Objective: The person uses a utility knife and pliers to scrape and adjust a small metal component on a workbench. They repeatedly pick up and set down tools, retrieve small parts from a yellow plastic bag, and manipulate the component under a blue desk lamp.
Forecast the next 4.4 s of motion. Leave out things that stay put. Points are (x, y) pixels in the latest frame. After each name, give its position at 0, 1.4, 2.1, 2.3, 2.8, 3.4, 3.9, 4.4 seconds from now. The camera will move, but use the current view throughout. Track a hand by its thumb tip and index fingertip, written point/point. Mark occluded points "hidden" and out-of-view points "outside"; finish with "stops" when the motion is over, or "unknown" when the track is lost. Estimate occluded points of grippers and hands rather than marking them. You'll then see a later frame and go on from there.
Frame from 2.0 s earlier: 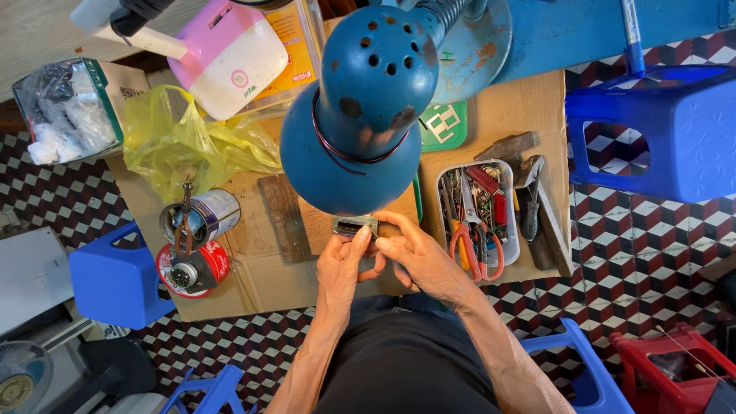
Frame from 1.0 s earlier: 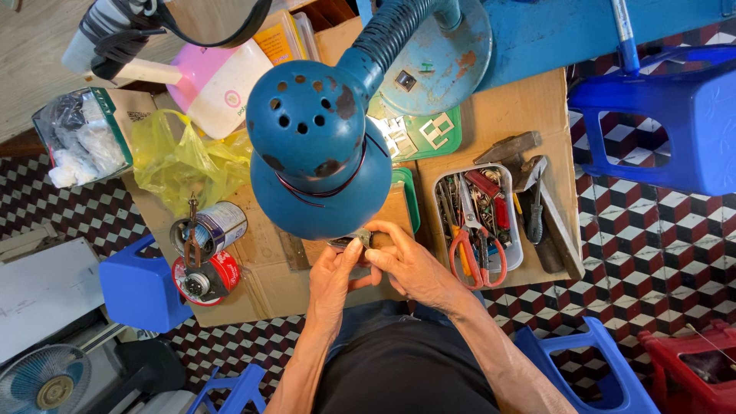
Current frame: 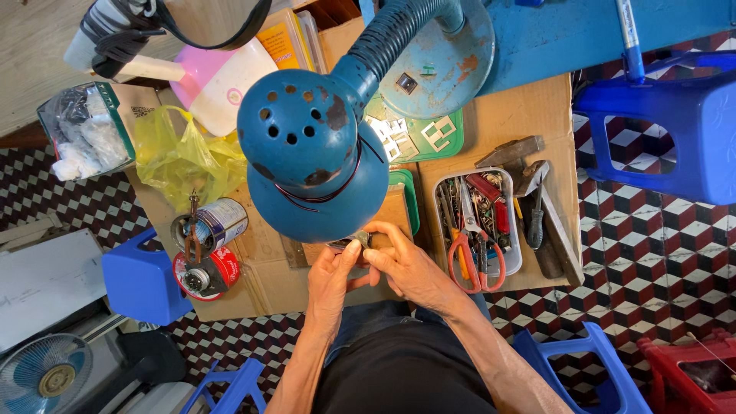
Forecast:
right hand: (370, 250)/(365, 230) (370, 256)/(362, 235) (370, 254)/(361, 232) (368, 255)/(361, 233) (367, 254)/(360, 232) (367, 252)/(364, 230) (366, 247)/(366, 228) (371, 254)/(379, 219)

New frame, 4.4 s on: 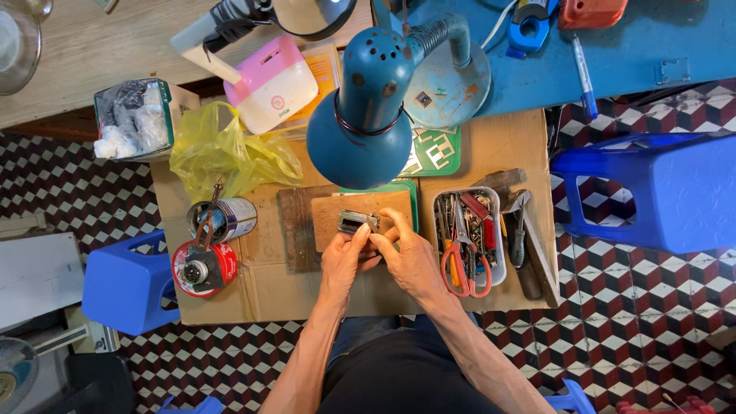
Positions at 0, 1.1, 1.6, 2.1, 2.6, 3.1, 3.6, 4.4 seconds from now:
green-handled utility knife: hidden (378, 226) (381, 214) (391, 208) (395, 278) (389, 281) (378, 274) hidden
left hand: (363, 228)/(367, 237) (361, 225)/(369, 235) (362, 225)/(368, 235) (360, 225)/(360, 233) (357, 229)/(349, 226) (356, 234)/(349, 220) stops
right hand: (375, 237)/(383, 211) (374, 225)/(376, 220) (377, 220)/(385, 217) (371, 206)/(380, 212) (368, 239)/(370, 231) (381, 247)/(384, 228) (367, 241)/(363, 225) (359, 241)/(359, 222)

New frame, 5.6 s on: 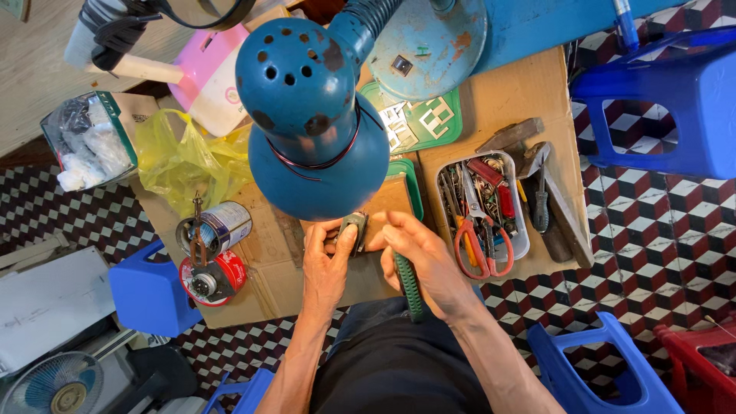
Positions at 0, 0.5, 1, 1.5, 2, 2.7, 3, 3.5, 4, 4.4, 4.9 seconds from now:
green-handled utility knife: (404, 270) (394, 267) (383, 275) stops
right hand: (396, 233)/(381, 218) (381, 236)/(372, 221) (367, 243)/(363, 215) stops

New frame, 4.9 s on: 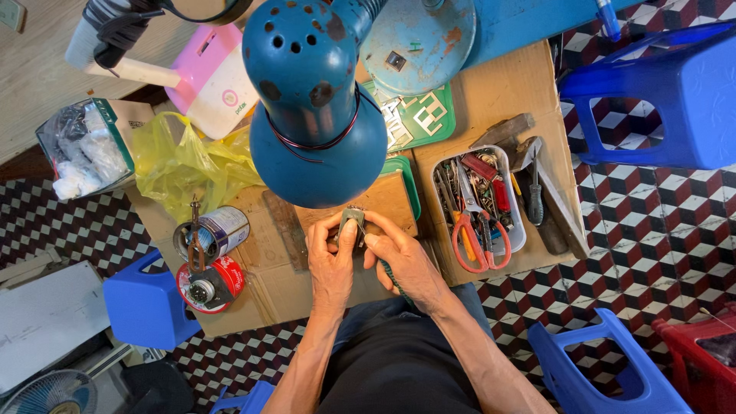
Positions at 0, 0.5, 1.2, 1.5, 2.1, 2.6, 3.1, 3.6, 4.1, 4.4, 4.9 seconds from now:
green-handled utility knife: (386, 269) (386, 270) (385, 267) (388, 270) (384, 268) (390, 271) (386, 269) (414, 266) (410, 265) stops
left hand: (353, 224)/(351, 217) (351, 227)/(349, 217) (352, 227)/(348, 220) (350, 227)/(346, 221) (351, 228)/(349, 222) (354, 227)/(351, 218) (355, 224)/(351, 216) (361, 244)/(354, 222) (370, 259)/(369, 252) (363, 241)/(367, 241) (358, 238)/(362, 240)
right hand: (373, 237)/(363, 214) (372, 239)/(362, 212) (370, 238)/(360, 214) (373, 240)/(361, 215) (370, 241)/(360, 216) (377, 239)/(363, 216) (370, 238)/(362, 214) (400, 237)/(396, 214) (392, 239)/(383, 215) (385, 243)/(374, 223) (382, 244)/(368, 220)

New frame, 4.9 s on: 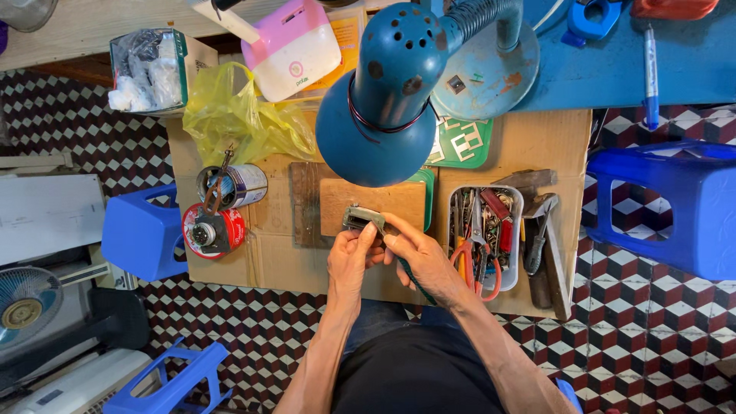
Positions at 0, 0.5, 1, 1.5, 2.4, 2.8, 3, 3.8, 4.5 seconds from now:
green-handled utility knife: (407, 269) (404, 269) (403, 266) (400, 265) (401, 266) (401, 266) (404, 266) (423, 242) (439, 222)
left hand: (368, 227)/(370, 233) (368, 227)/(369, 232) (368, 226)/(370, 231) (368, 227)/(370, 232) (369, 226)/(374, 232) (370, 223)/(373, 231) (371, 224)/(374, 232) (368, 225)/(375, 233) (353, 247)/(342, 233)
right hand: (390, 238)/(381, 214) (390, 240)/(383, 214) (391, 238)/(385, 212) (389, 236)/(380, 214) (385, 233)/(382, 213) (391, 237)/(387, 213) (392, 234)/(385, 211) (387, 240)/(387, 217) (419, 215)/(438, 194)

